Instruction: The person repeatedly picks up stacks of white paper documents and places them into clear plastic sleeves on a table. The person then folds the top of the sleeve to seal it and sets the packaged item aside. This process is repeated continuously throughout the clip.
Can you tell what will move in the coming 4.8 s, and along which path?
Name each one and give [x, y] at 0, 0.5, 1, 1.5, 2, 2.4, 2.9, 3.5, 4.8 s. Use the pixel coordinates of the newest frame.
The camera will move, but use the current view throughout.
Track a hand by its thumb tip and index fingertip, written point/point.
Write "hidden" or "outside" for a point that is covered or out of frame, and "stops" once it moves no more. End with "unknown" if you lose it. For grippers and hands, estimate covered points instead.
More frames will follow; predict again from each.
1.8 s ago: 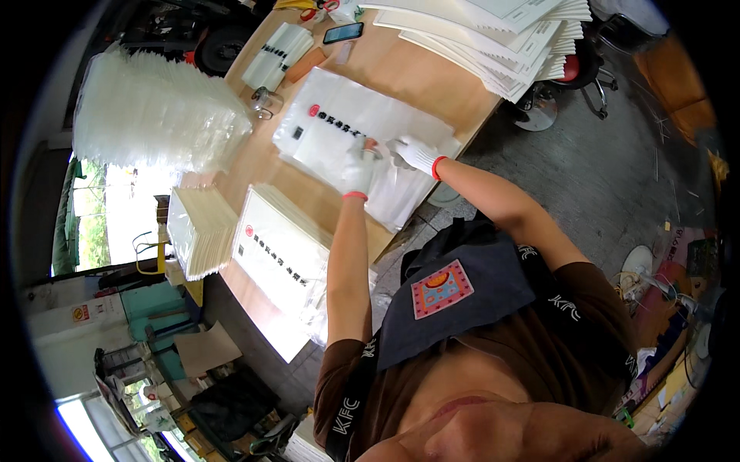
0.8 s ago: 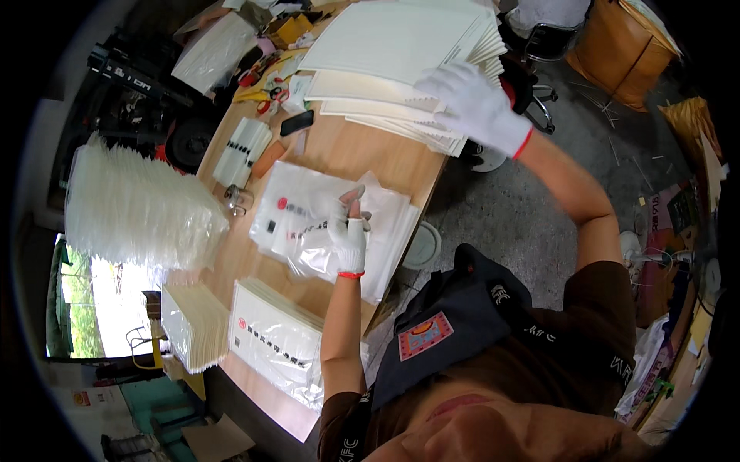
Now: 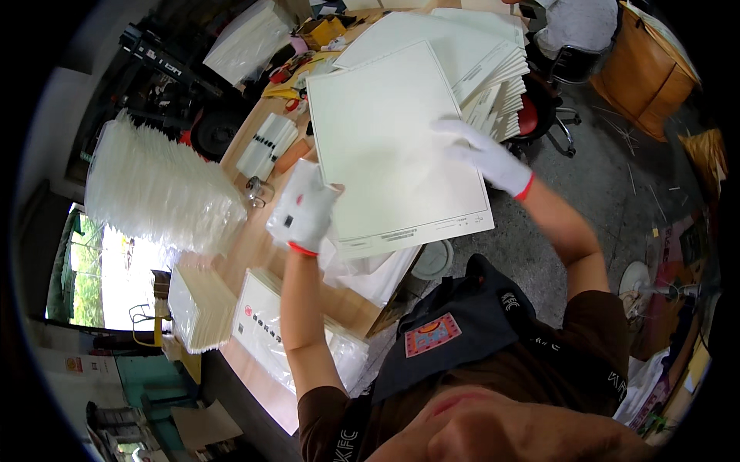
clear printed plastic sleeve: [353, 248] [364, 254] [366, 219] [348, 237] [389, 266] [383, 251] [282, 330] [284, 342] [284, 342]
white paper document: [395, 150] [380, 190] [400, 232] [363, 241] [384, 260] [376, 241] [273, 325] [279, 338] [279, 338]
left hand: [340, 183]/[343, 168] [290, 210]/[307, 189] [403, 282]/[404, 270] [402, 264]/[397, 255] [412, 351]/[407, 352] [392, 340]/[392, 340] [294, 408]/[288, 401] [358, 277]/[350, 267] [396, 235]/[399, 219]
right hand: [450, 152]/[437, 126] [454, 211]/[460, 202] [418, 218]/[413, 220] [418, 267]/[405, 250] [479, 283]/[486, 278] [481, 253]/[487, 253] [342, 320]/[346, 322] [400, 327]/[400, 327] [380, 242]/[378, 236]

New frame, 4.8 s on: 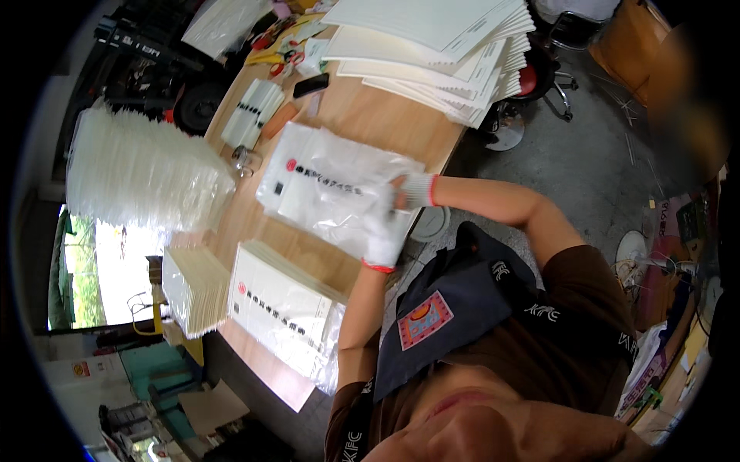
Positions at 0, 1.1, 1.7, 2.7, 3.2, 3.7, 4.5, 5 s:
clear printed plastic sleeve: [341, 192] [383, 190] [349, 216] [330, 194] [310, 214] [339, 184] [387, 223] [368, 207]
white paper document: [422, 17] [407, 83] [395, 165] [410, 189] [360, 191] [358, 177] [389, 223] [362, 200]
left hand: [397, 195]/[401, 177] [394, 165]/[384, 136] [324, 179]/[323, 163] [284, 190]/[269, 173] [354, 203]/[360, 181] [421, 200]/[431, 186] [386, 295]/[384, 298] [389, 289]/[384, 291]
right hand: [380, 203]/[377, 196] [445, 133]/[437, 93] [467, 181]/[467, 169] [459, 211]/[468, 204] [423, 197]/[421, 187] [380, 195]/[368, 176] [473, 231]/[480, 225] [477, 237]/[482, 234]

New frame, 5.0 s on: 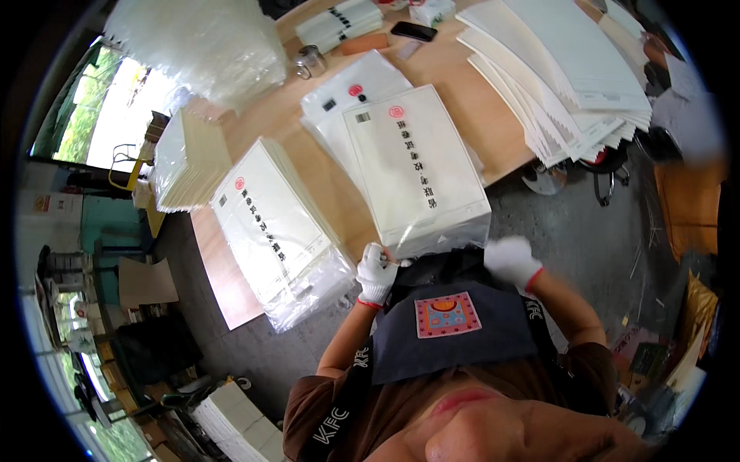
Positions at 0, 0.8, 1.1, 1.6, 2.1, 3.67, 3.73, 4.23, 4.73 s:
clear printed plastic sleeve: [416, 171] [415, 185] [301, 208] [278, 226] [274, 232] stops
white paper document: [414, 162] [410, 172] [294, 194] [272, 215] [268, 223] stops
clear printed plastic sleeve: [358, 102] [358, 102] [358, 102] [358, 102] [358, 102] [412, 165] [416, 168] [418, 141] [465, 172]
white paper document: [578, 52] [578, 52] [578, 52] [578, 52] [578, 52] [578, 52] [578, 52] [576, 46] [552, 106]
left hand: [388, 257]/[384, 256] [385, 239]/[370, 228] [279, 291]/[271, 277] [266, 294]/[253, 288] [420, 183]/[416, 169] [466, 187]/[473, 179] [474, 211]/[481, 203] [439, 134]/[444, 122] [483, 87]/[489, 89]
right hand: [493, 257]/[497, 257] [496, 203]/[489, 207] [368, 210]/[380, 219] [357, 278]/[375, 261] [478, 251]/[484, 252] [411, 172]/[420, 168] [418, 182]/[425, 178] [578, 114]/[577, 97] [546, 162]/[555, 135]

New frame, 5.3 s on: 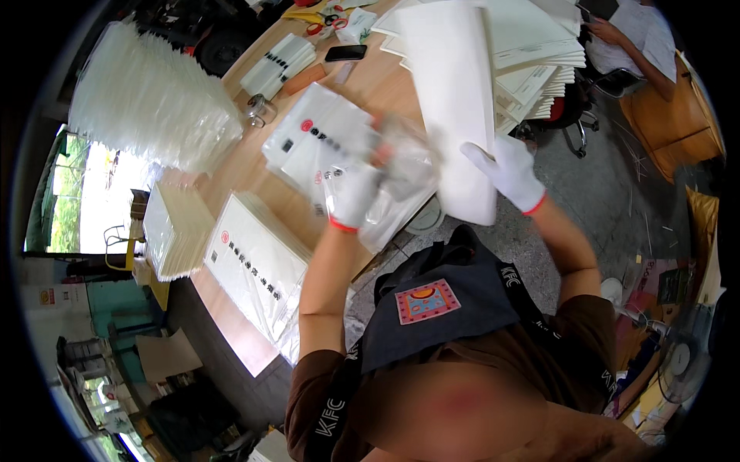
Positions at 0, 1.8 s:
clear printed plastic sleeve: [382, 173] [390, 210]
white paper document: [453, 110] [388, 205]
left hand: [393, 155]/[380, 118] [388, 294]/[380, 301]
right hand: [469, 150]/[470, 137] [480, 256]/[490, 250]

